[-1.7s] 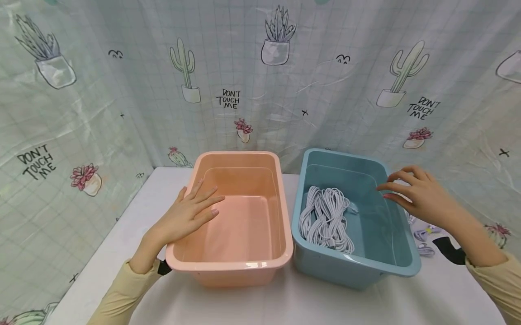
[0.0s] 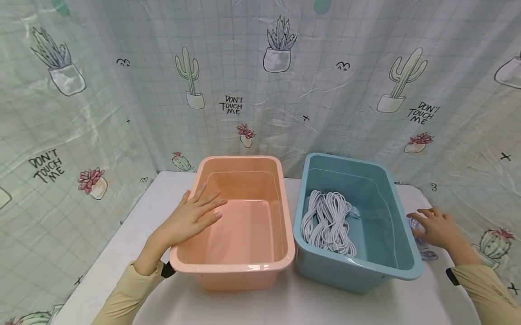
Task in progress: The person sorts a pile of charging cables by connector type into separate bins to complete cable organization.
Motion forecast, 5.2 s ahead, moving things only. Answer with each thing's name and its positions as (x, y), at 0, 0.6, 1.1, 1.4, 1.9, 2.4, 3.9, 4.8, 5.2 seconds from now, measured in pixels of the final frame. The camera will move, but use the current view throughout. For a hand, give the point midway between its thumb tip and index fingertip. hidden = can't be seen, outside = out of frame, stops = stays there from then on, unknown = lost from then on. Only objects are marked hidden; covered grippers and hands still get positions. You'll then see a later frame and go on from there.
coiled lavender cable: (415, 224) (415, 224) (416, 228) (415, 228) (416, 228) (421, 222) (420, 178) (340, 167) (310, 167)
right hand: (408, 226) (411, 232) (410, 230) (408, 229) (407, 231) (413, 225) (411, 186) (335, 181) (305, 182)

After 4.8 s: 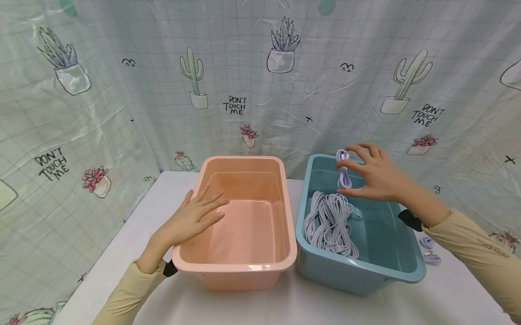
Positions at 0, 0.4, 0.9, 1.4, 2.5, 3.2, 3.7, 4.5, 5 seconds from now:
coiled lavender cable: (344, 169) (313, 169) (282, 174) (255, 188) (251, 207) (259, 248) stops
right hand: (338, 182) (308, 183) (276, 188) (249, 202) (244, 211) (264, 206) (297, 196) (356, 192) (391, 194)

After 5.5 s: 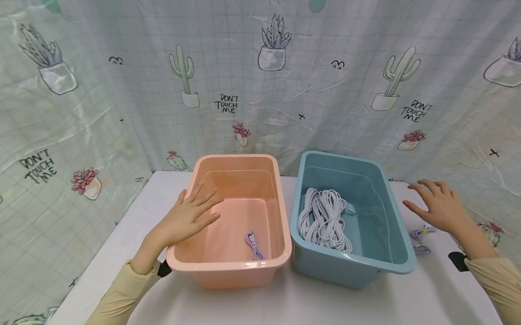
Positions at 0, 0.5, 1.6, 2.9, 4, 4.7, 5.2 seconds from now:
coiled lavender cable with yellow tie: (422, 231) (422, 231) (422, 233) (422, 231) (416, 183) (377, 166) (351, 159)
right hand: (407, 196) (414, 212) (416, 231) (420, 229) (407, 186) (371, 172) (345, 168)

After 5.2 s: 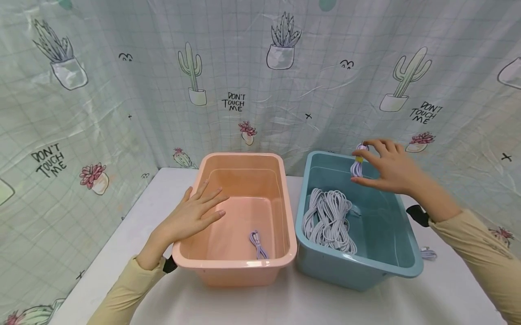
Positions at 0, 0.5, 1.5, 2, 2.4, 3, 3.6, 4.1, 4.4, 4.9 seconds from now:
coiled lavender cable with yellow tie: (358, 161) (329, 162) (287, 162) (269, 173) (262, 187) (258, 203) (264, 253) stops
right hand: (352, 169) (323, 172) (280, 174) (261, 186) (254, 200) (252, 215) (258, 214) (282, 203) (304, 198) (340, 198)

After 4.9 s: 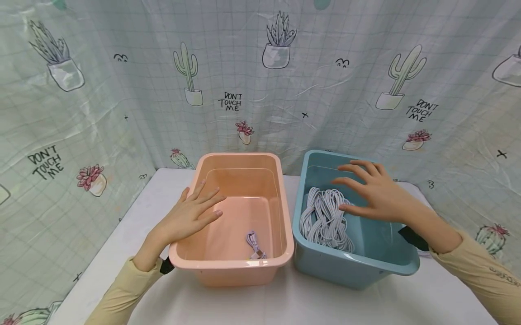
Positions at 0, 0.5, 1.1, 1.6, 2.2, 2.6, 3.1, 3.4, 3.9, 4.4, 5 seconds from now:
coiled lavender cable with yellow tie: (423, 252) (423, 252) (423, 252) (423, 252) (423, 252) (423, 252) (423, 251) (423, 250) (423, 246) (426, 237) (431, 220)
right hand: (335, 198) (373, 205) (416, 220) (426, 233) (420, 249) (418, 253) (416, 252) (416, 252) (422, 249) (427, 241) (428, 222)

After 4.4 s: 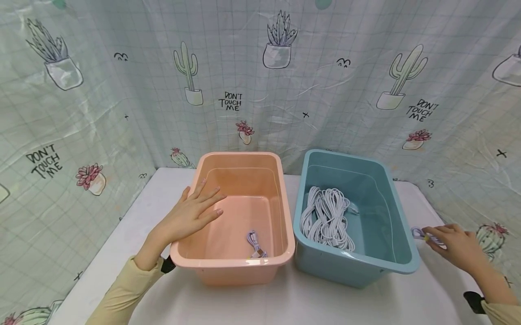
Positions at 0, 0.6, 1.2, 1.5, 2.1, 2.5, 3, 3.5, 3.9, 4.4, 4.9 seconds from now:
coiled lavender cable with yellow tie: (427, 237) (432, 219) (424, 196) (411, 188) (381, 179) (361, 177) (326, 175) (293, 176) (270, 177) (258, 191) (255, 198)
right hand: (427, 240) (428, 221) (428, 199) (415, 190) (383, 182) (361, 179) (327, 177) (293, 178) (271, 177) (259, 190) (256, 195)

